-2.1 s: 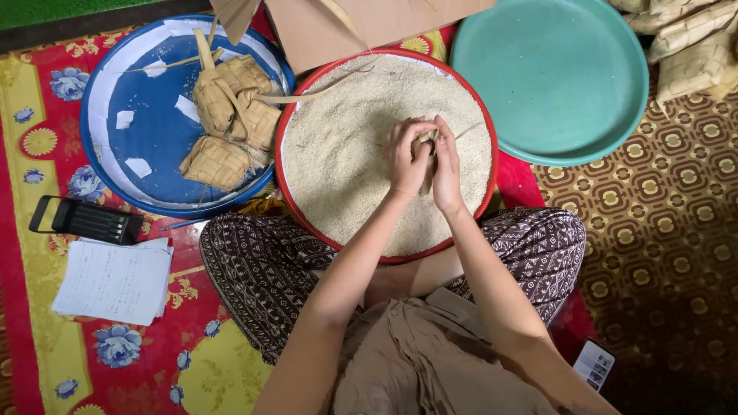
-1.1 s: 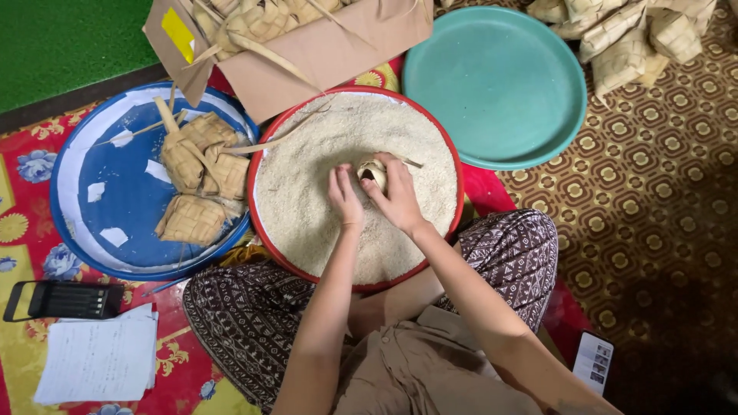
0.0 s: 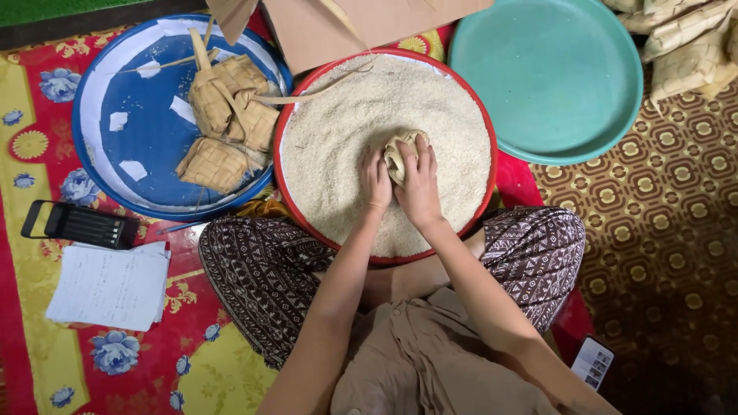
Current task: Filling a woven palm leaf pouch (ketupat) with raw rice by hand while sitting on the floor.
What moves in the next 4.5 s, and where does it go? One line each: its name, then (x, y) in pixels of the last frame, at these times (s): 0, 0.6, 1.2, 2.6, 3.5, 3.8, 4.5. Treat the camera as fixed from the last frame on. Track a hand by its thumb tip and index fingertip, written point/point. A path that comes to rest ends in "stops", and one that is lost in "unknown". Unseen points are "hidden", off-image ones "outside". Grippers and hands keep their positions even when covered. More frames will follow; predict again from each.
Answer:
left hand: (382, 158)/(385, 146) (388, 165)/(392, 144) (385, 161)/(392, 147) (392, 161)/(397, 148) stops
right hand: (402, 185)/(396, 140) (398, 192)/(405, 138) (390, 184)/(408, 140) (388, 174)/(401, 141) stops

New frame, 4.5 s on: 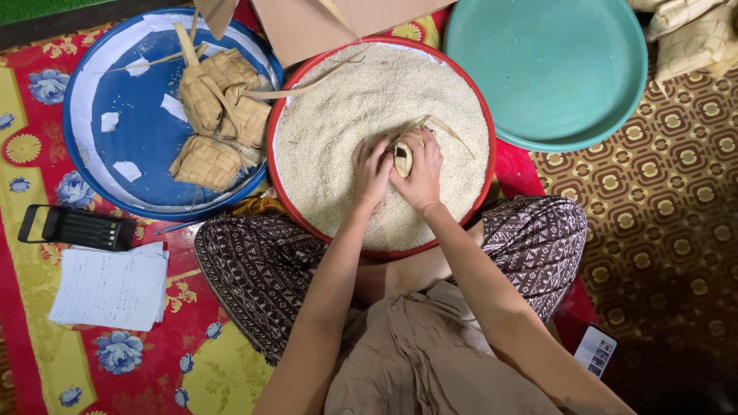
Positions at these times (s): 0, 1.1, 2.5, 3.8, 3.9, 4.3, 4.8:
left hand: (391, 152)/(394, 134) (366, 139)/(368, 130) (354, 135)/(361, 131) (344, 133)/(352, 128) (337, 130)/(350, 130) (389, 114)/(409, 121) (343, 137)/(354, 132)

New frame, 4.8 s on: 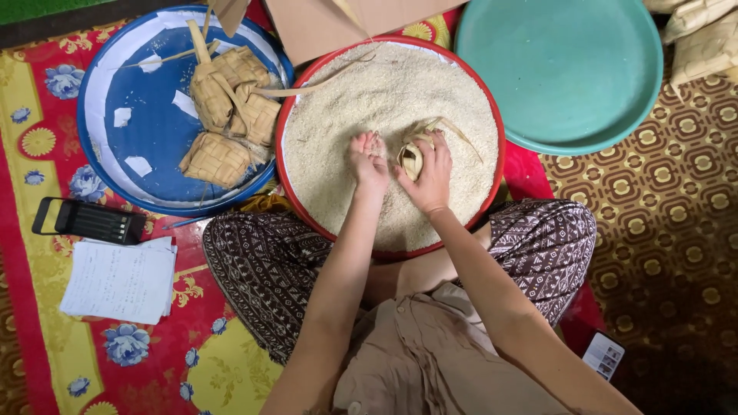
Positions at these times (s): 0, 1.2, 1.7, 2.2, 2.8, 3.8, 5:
left hand: (352, 139)/(364, 134) (378, 114)/(404, 125) (338, 146)/(346, 147) (371, 137)/(372, 135) (358, 113)/(385, 121) (341, 143)/(354, 150) (352, 138)/(366, 134)

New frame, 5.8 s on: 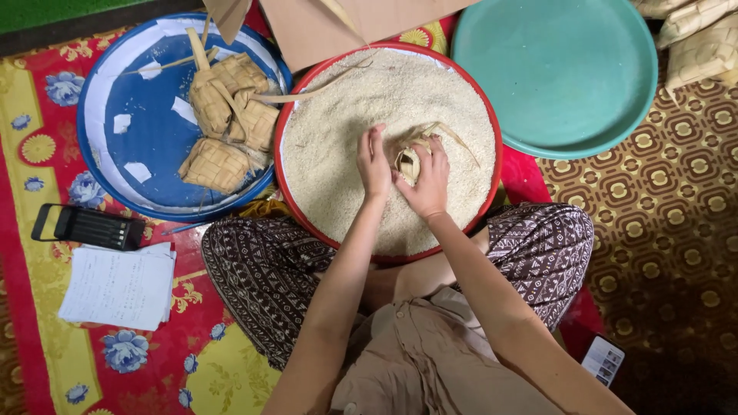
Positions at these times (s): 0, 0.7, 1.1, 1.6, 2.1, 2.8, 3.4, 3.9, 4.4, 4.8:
left hand: (377, 129)/(385, 125) (359, 126)/(385, 128) (384, 136)/(399, 133) (356, 149)/(371, 146) (406, 128)/(426, 130) (348, 152)/(365, 150) (392, 139)/(406, 139) (408, 153)/(410, 141) (410, 153)/(410, 144) (404, 150)/(407, 139)
right hand: (389, 172)/(410, 143) (389, 171)/(410, 143) (389, 171)/(409, 143) (388, 171)/(410, 144) (391, 170)/(410, 145) (387, 172)/(410, 144) (389, 172)/(410, 144) (394, 167)/(411, 143) (401, 158)/(409, 142) (389, 166)/(406, 143)

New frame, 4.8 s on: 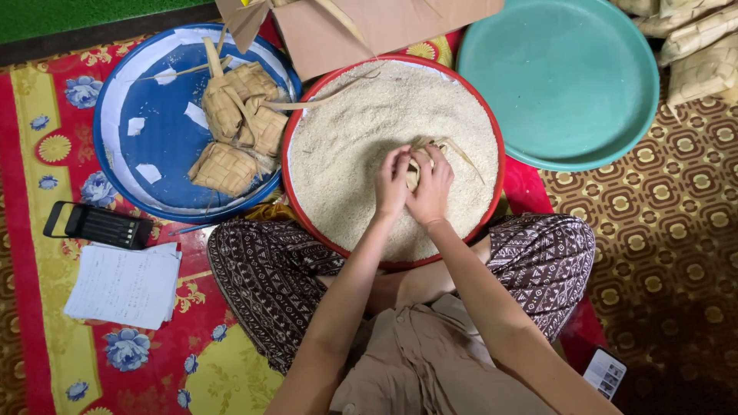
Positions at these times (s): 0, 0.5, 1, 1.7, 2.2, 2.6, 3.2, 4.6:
left hand: (408, 158)/(411, 147) (384, 155)/(387, 151) (383, 156)/(388, 152) (363, 146)/(381, 143) (414, 128)/(430, 135) (386, 144)/(397, 143) (405, 129)/(422, 134) (382, 137)/(389, 132)

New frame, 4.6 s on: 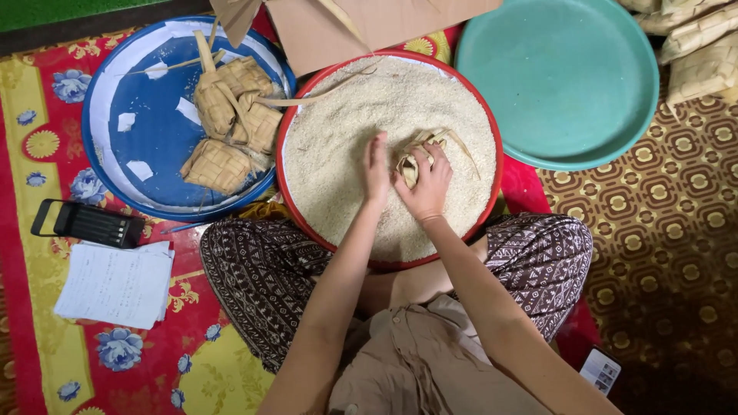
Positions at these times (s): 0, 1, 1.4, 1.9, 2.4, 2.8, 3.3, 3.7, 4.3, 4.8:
left hand: (379, 136)/(387, 131) (375, 134)/(386, 128) (352, 147)/(366, 143) (391, 133)/(403, 133) (368, 149)/(375, 142) (385, 124)/(409, 130) (387, 146)/(394, 143) (358, 143)/(370, 145) (404, 134)/(418, 135) (365, 145)/(378, 138)

